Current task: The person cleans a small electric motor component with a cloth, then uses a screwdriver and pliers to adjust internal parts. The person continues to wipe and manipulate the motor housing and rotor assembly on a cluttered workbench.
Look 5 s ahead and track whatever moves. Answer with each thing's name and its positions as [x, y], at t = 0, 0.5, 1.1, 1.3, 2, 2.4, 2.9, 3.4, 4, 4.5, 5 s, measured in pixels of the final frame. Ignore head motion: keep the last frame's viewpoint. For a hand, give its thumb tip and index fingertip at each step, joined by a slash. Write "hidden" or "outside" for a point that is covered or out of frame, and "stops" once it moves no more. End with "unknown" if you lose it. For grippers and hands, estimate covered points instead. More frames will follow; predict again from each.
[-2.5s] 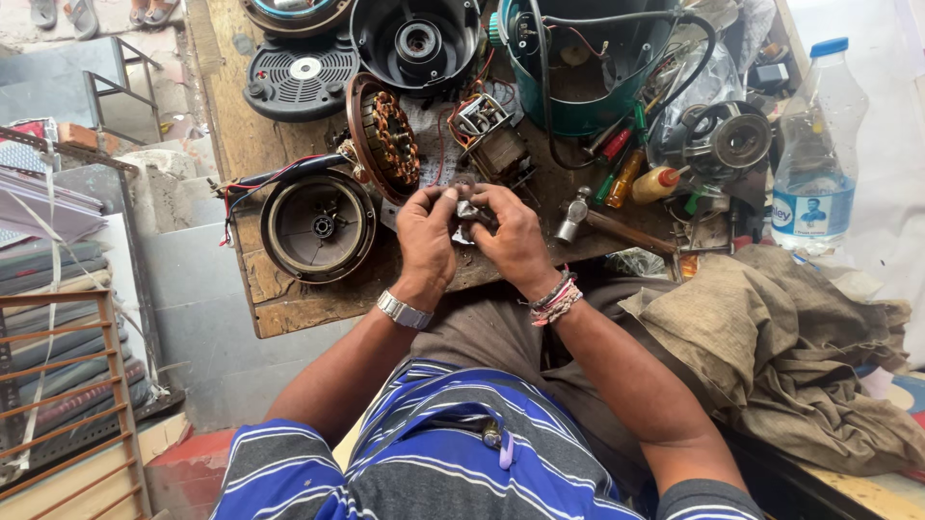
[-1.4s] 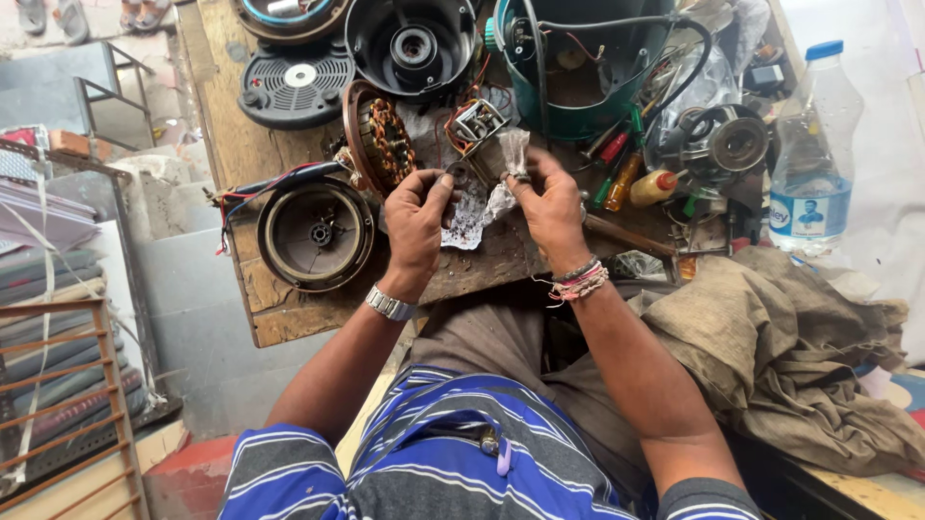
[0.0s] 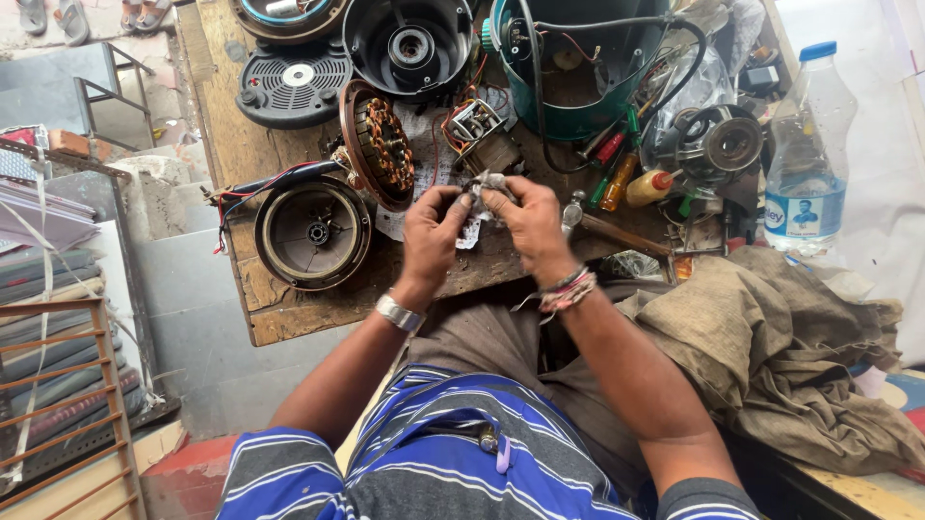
small dirty white rag: [488, 188] [490, 174] [469, 176] [489, 167] [467, 190] [473, 173] [496, 162] [458, 197] [511, 164] [500, 175] [471, 177]
small dark metal ring: [470, 192] [467, 191] [464, 190] [463, 190] [466, 184] [467, 181] [461, 189] [453, 198] [444, 208] [446, 211] [456, 184]
left hand: [470, 197]/[472, 193] [474, 188]/[479, 183] [451, 185]/[460, 190] [455, 192]/[461, 195] [456, 192]/[463, 199] [462, 180]/[471, 182] [433, 168]/[463, 174] [465, 194]/[476, 179] [422, 245]/[417, 240] [447, 224]/[429, 209] [455, 185]/[455, 186]
right hand: [482, 195]/[479, 185] [487, 179]/[484, 171] [487, 189]/[480, 170] [498, 179]/[489, 161] [486, 199]/[474, 183] [482, 187]/[483, 174] [513, 172]/[509, 154] [476, 205]/[463, 190] [523, 174]/[515, 160] [513, 184]/[505, 169] [490, 191]/[474, 171]

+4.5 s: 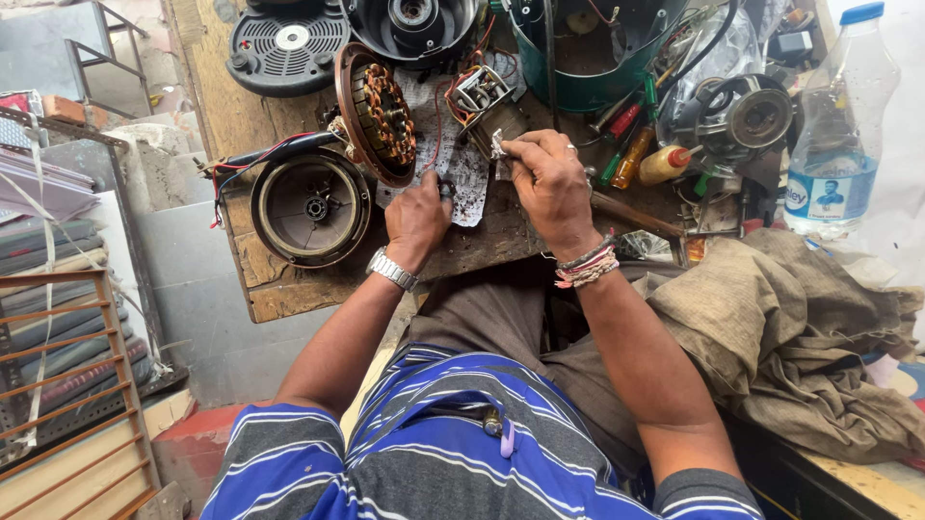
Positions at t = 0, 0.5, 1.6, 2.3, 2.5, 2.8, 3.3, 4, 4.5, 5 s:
small dirty white rag: [500, 152] [469, 153] [485, 133] [471, 172] [500, 120] [474, 152] [493, 137] [515, 139] [521, 125] [473, 157]
small dark metal ring: [445, 189] [455, 161] hidden [468, 155] [458, 147] [446, 148] [453, 142] [456, 152] [458, 158] [461, 160]
left hand: [447, 203]/[429, 187] [453, 162]/[454, 163] [446, 147]/[448, 143] [454, 148]/[454, 147] [449, 144]/[450, 145] [439, 138]/[443, 142] [444, 139]/[445, 141] [468, 160]/[473, 161] [455, 169]/[455, 169] [471, 183]/[471, 184]
right hand: [514, 161]/[506, 145] [490, 169]/[472, 148] [496, 144]/[498, 119] [482, 166]/[480, 160] [513, 139]/[515, 123] [484, 177]/[482, 158] [502, 158]/[504, 129] [496, 161]/[495, 150] [515, 146]/[530, 147] [485, 175]/[486, 168]

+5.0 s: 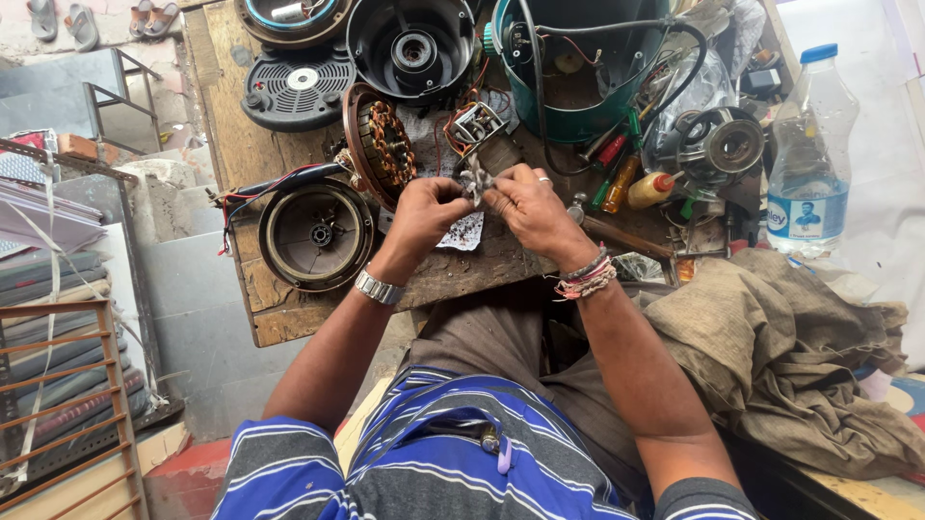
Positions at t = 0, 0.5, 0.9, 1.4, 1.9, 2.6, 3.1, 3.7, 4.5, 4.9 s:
small dirty white rag: [474, 179] [487, 167] [465, 173] [480, 178] [465, 173] [496, 162] [502, 161] [496, 186] stops
small dark metal ring: [463, 182] [465, 183] [459, 179] [451, 174] [452, 166] [463, 156] [463, 156] [457, 160] hidden hidden
left hand: [472, 204]/[472, 205] [461, 192]/[461, 191] [453, 192]/[457, 192] [445, 178]/[448, 177] [442, 168]/[445, 165] [455, 164]/[457, 162] [454, 162]/[455, 162] [446, 162]/[449, 164] [478, 200]/[482, 198] [481, 184]/[482, 179]
right hand: [485, 196]/[487, 190] [506, 172]/[505, 156] [477, 189]/[458, 171] [486, 186]/[470, 172] [488, 188]/[470, 163] [507, 178]/[499, 141] [511, 176]/[502, 143] [514, 181]/[507, 156] [491, 209]/[496, 187] [512, 175]/[498, 181]

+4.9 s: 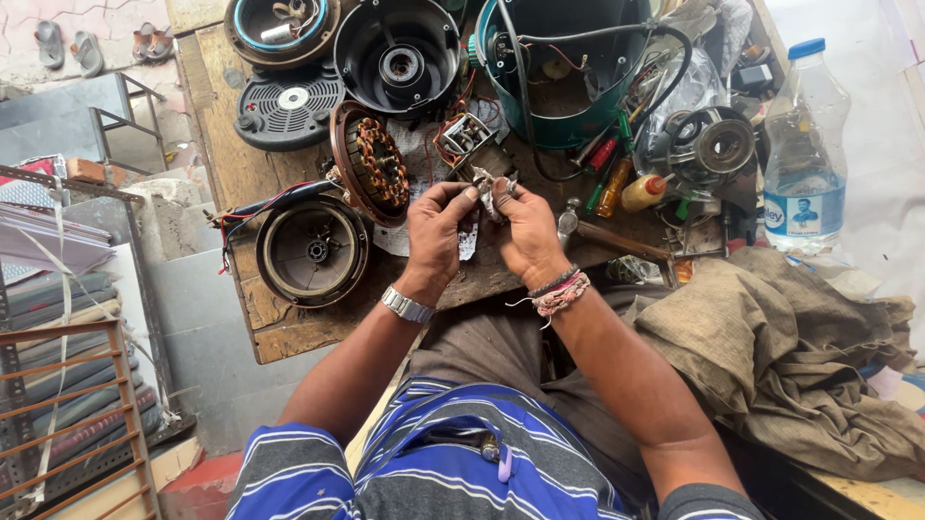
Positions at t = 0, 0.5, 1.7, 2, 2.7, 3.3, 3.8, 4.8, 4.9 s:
small dirty white rag: [488, 192] [537, 148] [475, 201] [470, 198] [531, 152] [481, 174] [478, 179] [495, 171] [484, 188]
left hand: [472, 190]/[474, 185] [465, 190]/[468, 186] [472, 212]/[475, 187] [472, 211]/[483, 205] [457, 204]/[468, 177] [459, 206]/[458, 173] [461, 209]/[460, 175] [468, 203]/[437, 127] [474, 201]/[434, 129]
right hand: [503, 179]/[491, 187] [543, 140]/[535, 142] [489, 213]/[483, 199] [488, 214]/[487, 200] [536, 162]/[544, 149] [487, 185]/[499, 166] [492, 189]/[491, 173] [497, 187]/[524, 158] [490, 197]/[501, 165]

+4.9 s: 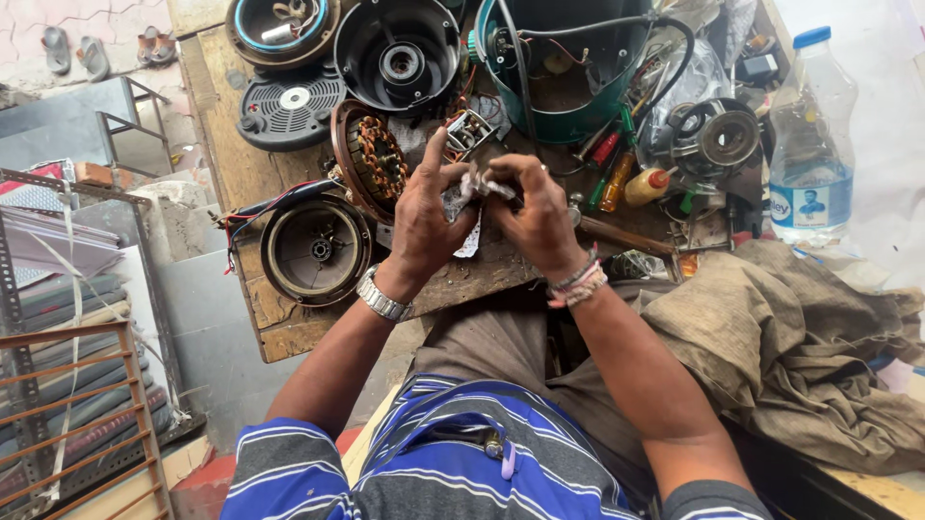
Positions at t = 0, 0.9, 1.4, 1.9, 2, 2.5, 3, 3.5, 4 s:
small dirty white rag: [484, 185] [528, 148] [488, 168] [485, 162] [444, 183] [467, 192] [474, 205] [449, 181] hidden
left hand: [475, 199]/[432, 127] [432, 264]/[410, 204] [393, 222]/[431, 218] [378, 201]/[455, 192] [438, 186]/[460, 188] [467, 208]/[472, 205] [468, 218]/[469, 206] [438, 184]/[441, 193] [446, 136]/[421, 136]
right hand: [491, 195]/[500, 162] [536, 152]/[559, 133] [501, 179]/[514, 161] [508, 176]/[502, 156] [479, 206]/[474, 184] [487, 215]/[472, 185] [481, 216]/[487, 190] [483, 218]/[488, 167] [556, 185]/[556, 180]

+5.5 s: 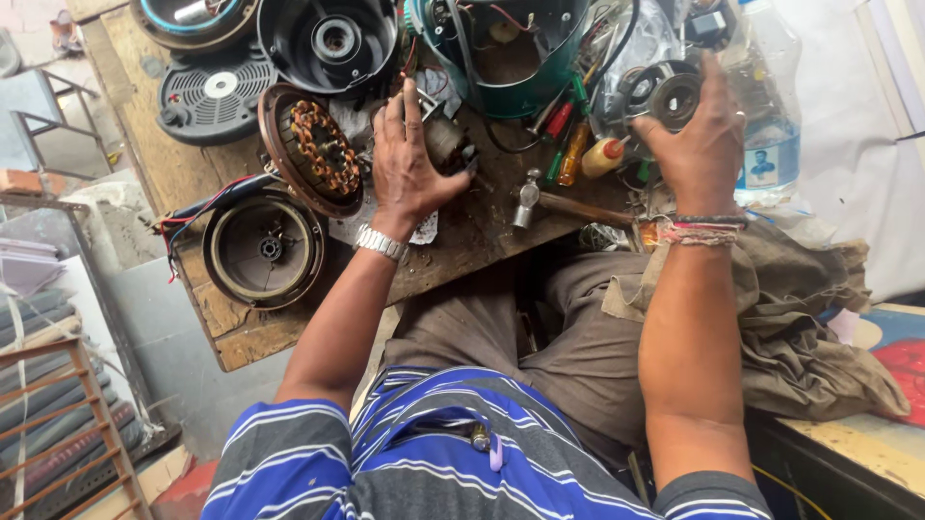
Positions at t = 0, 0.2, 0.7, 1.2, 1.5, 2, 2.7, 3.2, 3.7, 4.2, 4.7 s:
small motor with orange wires: [441, 137] [434, 115] [436, 111] [438, 107] [431, 110] stops
round metal motor end bracket: [669, 98] [678, 98] [475, 218] [448, 194] [448, 194] [448, 194] [442, 191] [443, 182] [449, 188] stops
yellow oil bottle with red cap: [603, 157] [603, 157] [603, 157] [557, 190] [564, 191] [607, 159] [598, 160] stops
large khaki cloth: [766, 311] [766, 311] [766, 311] [766, 311] [766, 311] [766, 311] [766, 311] [766, 311] [766, 311] [664, 307] [624, 356]
left hand: [463, 169]/[400, 81] [465, 141]/[379, 66] [482, 110]/[397, 13] [439, 125]/[398, 53] [425, 212]/[391, 175] [463, 235]/[401, 180] [463, 215]/[396, 159] [461, 204]/[390, 146] [465, 223]/[375, 167] [500, 259]/[408, 215] [454, 214]/[398, 107]
right hand: [638, 127]/[711, 56] [659, 112]/[729, 45] [486, 239]/[484, 162] [548, 200]/[533, 152] [579, 195]/[561, 173] [603, 184]/[627, 119] [511, 199]/[505, 175] [509, 200]/[503, 180] [683, 233]/[741, 200] [698, 321]/[692, 300] [513, 269]/[489, 237]

